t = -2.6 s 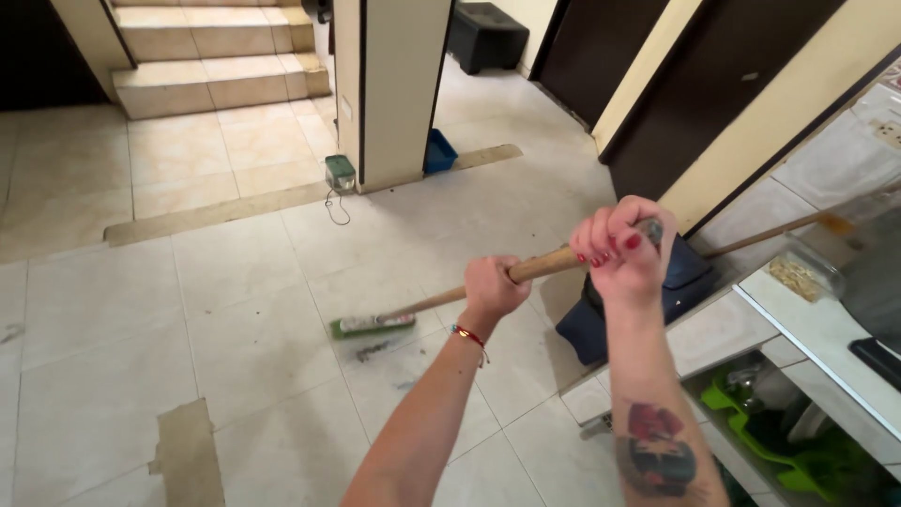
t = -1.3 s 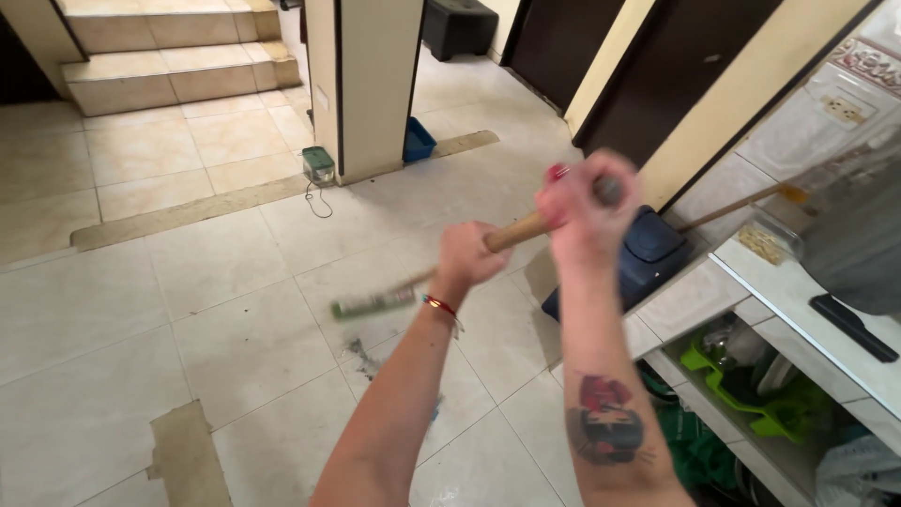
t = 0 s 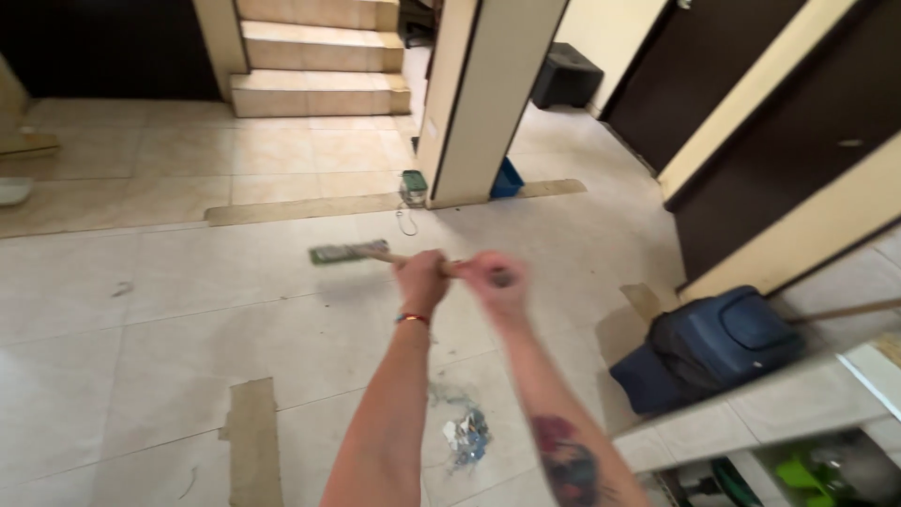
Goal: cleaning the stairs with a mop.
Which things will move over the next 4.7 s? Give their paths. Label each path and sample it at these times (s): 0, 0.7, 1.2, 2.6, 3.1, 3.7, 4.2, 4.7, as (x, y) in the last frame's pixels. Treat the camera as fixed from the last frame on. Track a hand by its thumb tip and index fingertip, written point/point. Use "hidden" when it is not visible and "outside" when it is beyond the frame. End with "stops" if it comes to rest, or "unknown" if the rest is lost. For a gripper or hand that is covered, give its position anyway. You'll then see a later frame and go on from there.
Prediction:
green broom with wooden handle: (398, 261) (438, 315) (565, 358) (570, 341) (556, 351) (474, 341) (259, 279) (155, 262)
left hand: (447, 267)/(445, 264) (497, 320)/(484, 309) (605, 345)/(622, 335) (621, 347)/(617, 343) (613, 355)/(598, 342) (531, 309)/(528, 313) (339, 246)/(314, 250) (221, 274)/(213, 266)
right hand: (463, 271)/(477, 277) (550, 331)/(561, 329) (812, 308)/(804, 326) (733, 348)/(767, 346) (636, 339)/(653, 361) (598, 296)/(609, 324) (319, 256)/(336, 270) (193, 276)/(218, 282)

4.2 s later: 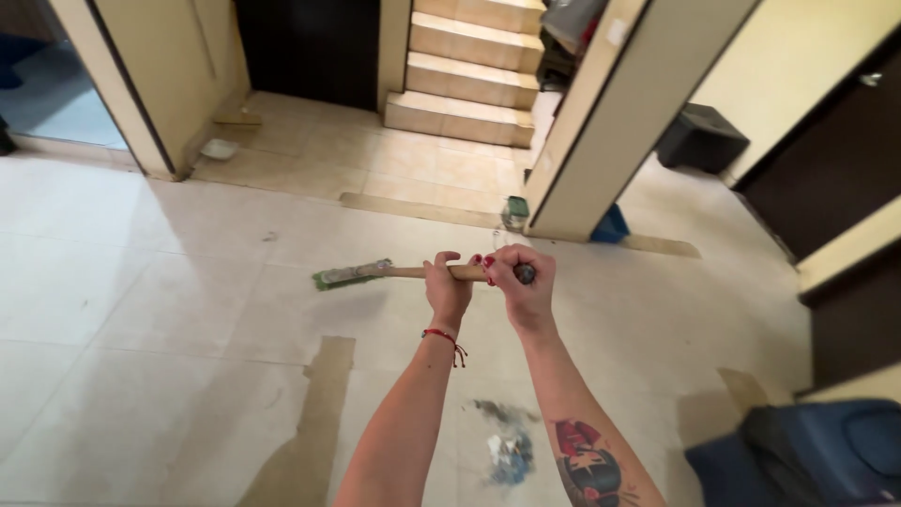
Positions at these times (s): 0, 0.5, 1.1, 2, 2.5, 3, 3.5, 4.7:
green broom with wooden handle: (420, 272) (324, 240) (366, 274) (489, 309) (509, 331) (685, 406) (493, 404) (636, 353)
left hand: (480, 259)/(455, 258) (361, 262)/(356, 254) (416, 306)/(405, 282) (533, 296)/(521, 289) (534, 319)/(522, 315) (704, 348)/(692, 357) (515, 383)/(493, 372) (644, 334)/(638, 334)
right hand: (491, 262)/(503, 277) (357, 258)/(374, 268) (427, 298)/(449, 304) (573, 255)/(572, 274) (586, 307)/(588, 324) (854, 300)/(855, 331) (584, 393)/(577, 395) (739, 358)/(733, 360)

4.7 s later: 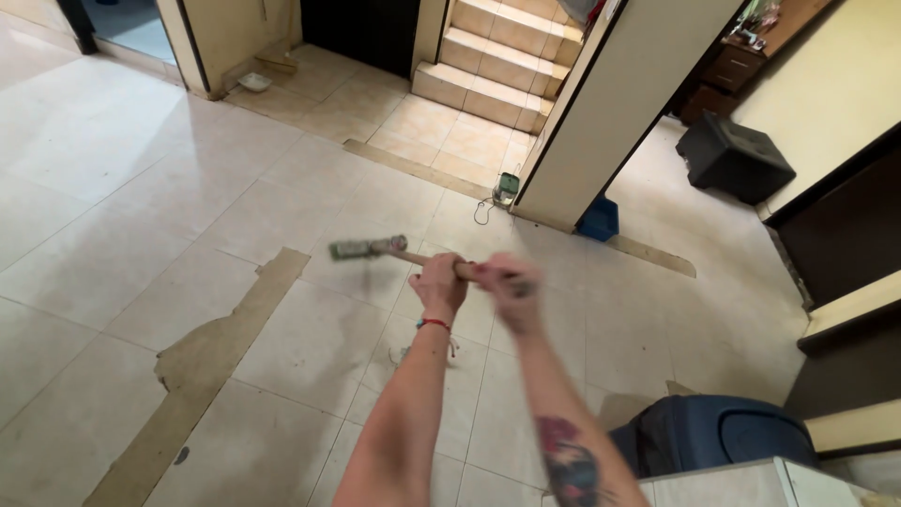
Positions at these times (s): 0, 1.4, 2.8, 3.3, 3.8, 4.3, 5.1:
green broom with wooden handle: (418, 259) (333, 152) (276, 100) (309, 133) (326, 181) (321, 203) (330, 229)
left hand: (469, 263)/(466, 263) (369, 161)/(362, 175) (307, 133)/(308, 112) (346, 160)/(346, 141) (397, 184)/(395, 187) (401, 201)/(395, 207) (410, 234)/(399, 237)
right hand: (484, 268)/(483, 272) (294, 85)/(305, 110) (284, 93)/(290, 106) (332, 112)/(335, 123) (382, 128)/(383, 145) (396, 128)/(395, 159) (403, 181)/(403, 195)

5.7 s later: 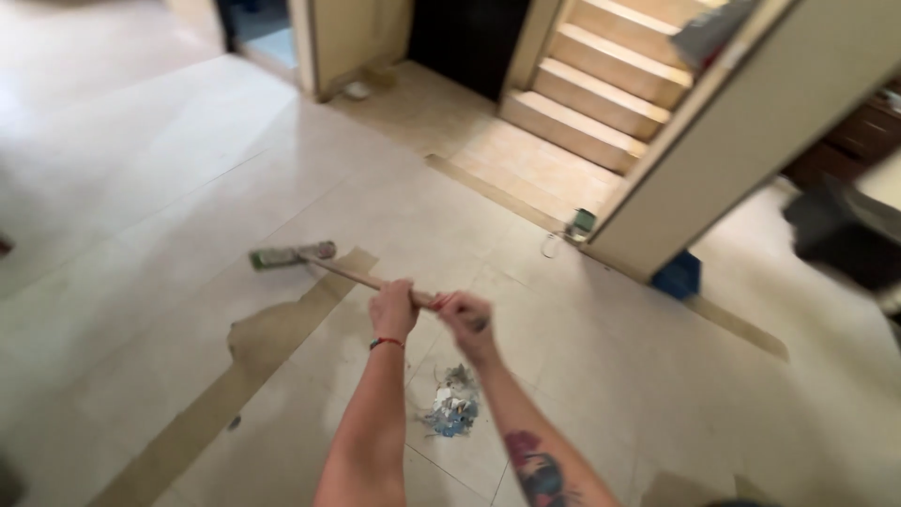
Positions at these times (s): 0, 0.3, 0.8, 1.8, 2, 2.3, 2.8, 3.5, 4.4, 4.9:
green broom with wooden handle: (363, 280) (381, 310) (342, 328) (313, 343) (378, 329) (487, 319) (491, 273) (376, 202) (340, 133) (346, 71)
left hand: (420, 295)/(415, 284) (453, 315)/(438, 306) (428, 289)/(426, 295) (369, 347)/(351, 321) (439, 333)/(412, 303) (559, 331)/(518, 290) (543, 265)/(526, 256) (382, 218)/(382, 190) (340, 121)/(343, 103) (341, 47)/(344, 18)
right hand: (441, 305)/(444, 319) (494, 312)/(495, 320) (483, 248)/(482, 275) (439, 296)/(447, 309) (551, 230)/(542, 253) (724, 174)/(696, 213) (679, 161)/(666, 180) (375, 159)/(374, 176) (344, 83)/(346, 101) (359, 23)/(355, 39)

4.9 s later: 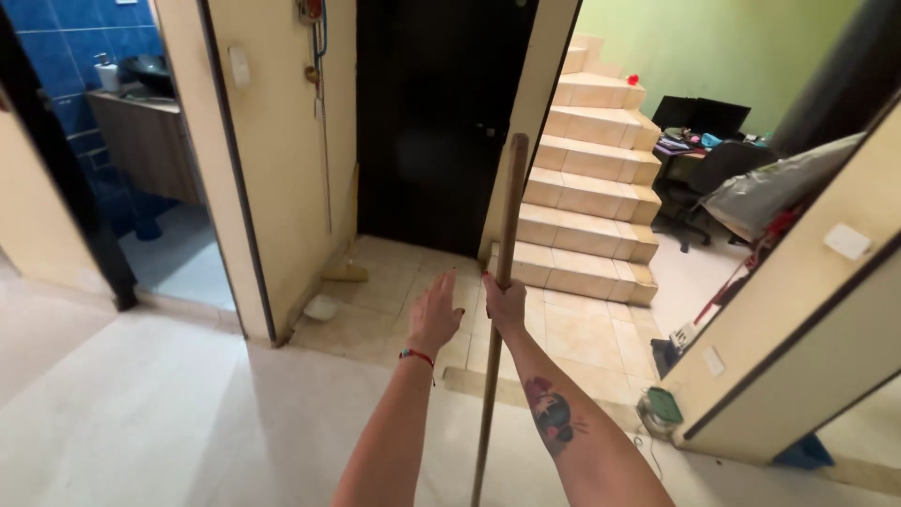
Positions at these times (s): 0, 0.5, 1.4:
green broom with wooden handle: (494, 352) (442, 248) (446, 163)
left hand: (462, 313)/(453, 269) (423, 243)/(419, 212) (445, 158)/(445, 135)
right hand: (484, 270)/(490, 296) (447, 191)/(447, 209) (459, 121)/(457, 140)

